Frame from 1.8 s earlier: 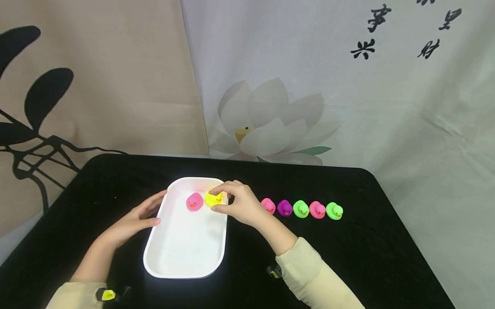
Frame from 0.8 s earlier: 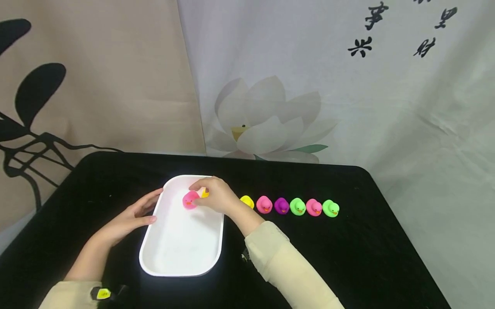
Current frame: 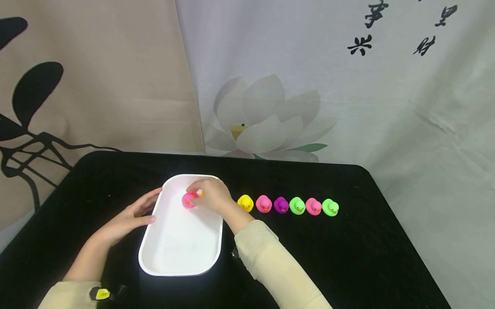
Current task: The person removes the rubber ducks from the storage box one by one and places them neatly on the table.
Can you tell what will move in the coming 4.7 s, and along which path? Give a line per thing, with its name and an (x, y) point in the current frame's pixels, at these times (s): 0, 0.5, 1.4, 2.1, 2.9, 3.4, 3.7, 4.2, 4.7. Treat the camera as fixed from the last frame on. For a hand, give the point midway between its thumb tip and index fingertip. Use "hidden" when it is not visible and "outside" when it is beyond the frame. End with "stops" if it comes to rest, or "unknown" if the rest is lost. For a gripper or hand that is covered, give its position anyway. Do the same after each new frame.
pink rubber duck: (189, 200) (190, 201) (189, 197) (198, 196) (228, 200) (257, 198) (272, 197) (301, 197) (325, 199)
right hand: (185, 195) (185, 196) (185, 194) (195, 195) (228, 201) (257, 200) (273, 199) (301, 200) (327, 201)

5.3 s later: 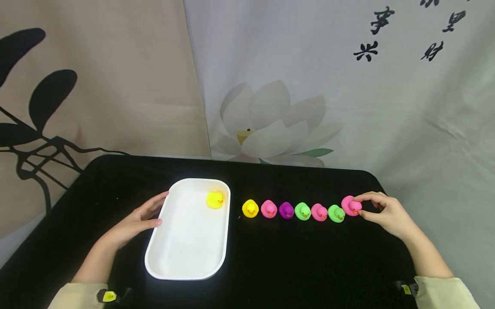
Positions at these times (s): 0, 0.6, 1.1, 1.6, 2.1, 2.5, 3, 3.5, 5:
right hand: (352, 206) (356, 209) (354, 212) (352, 212) (353, 213) (355, 205) (339, 198) (313, 199) (222, 197)

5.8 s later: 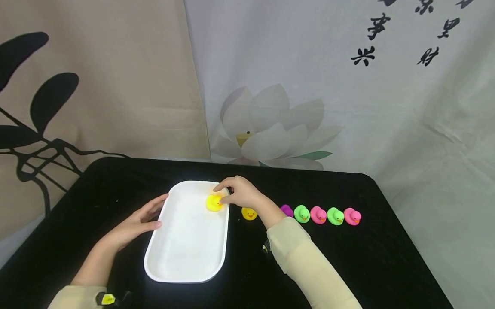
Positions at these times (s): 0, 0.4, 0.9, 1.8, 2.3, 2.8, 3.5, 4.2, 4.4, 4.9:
yellow rubber duck: (214, 203) (214, 202) (214, 202) (214, 201) (215, 198) (217, 192) (234, 187) (264, 184) (275, 184) (302, 189)
right hand: (212, 197) (211, 199) (210, 200) (208, 200) (207, 196) (209, 192) (226, 188) (259, 186) (270, 186) (298, 189)

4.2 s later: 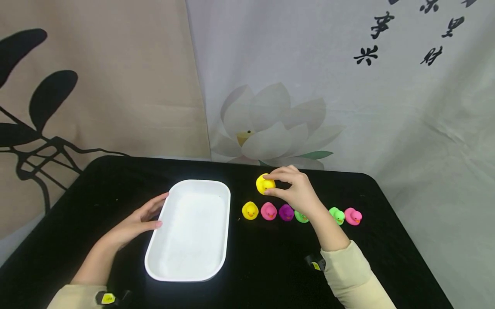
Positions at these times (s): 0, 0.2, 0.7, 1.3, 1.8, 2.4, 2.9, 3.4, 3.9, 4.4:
yellow rubber duck: (265, 184) (276, 184) (303, 189) (334, 193) (356, 197) (371, 203) (373, 210) (371, 215) (369, 217) hidden
right hand: (260, 186) (271, 186) (299, 189) (330, 192) (351, 196) (367, 202) (369, 207) (367, 211) (365, 214) unknown

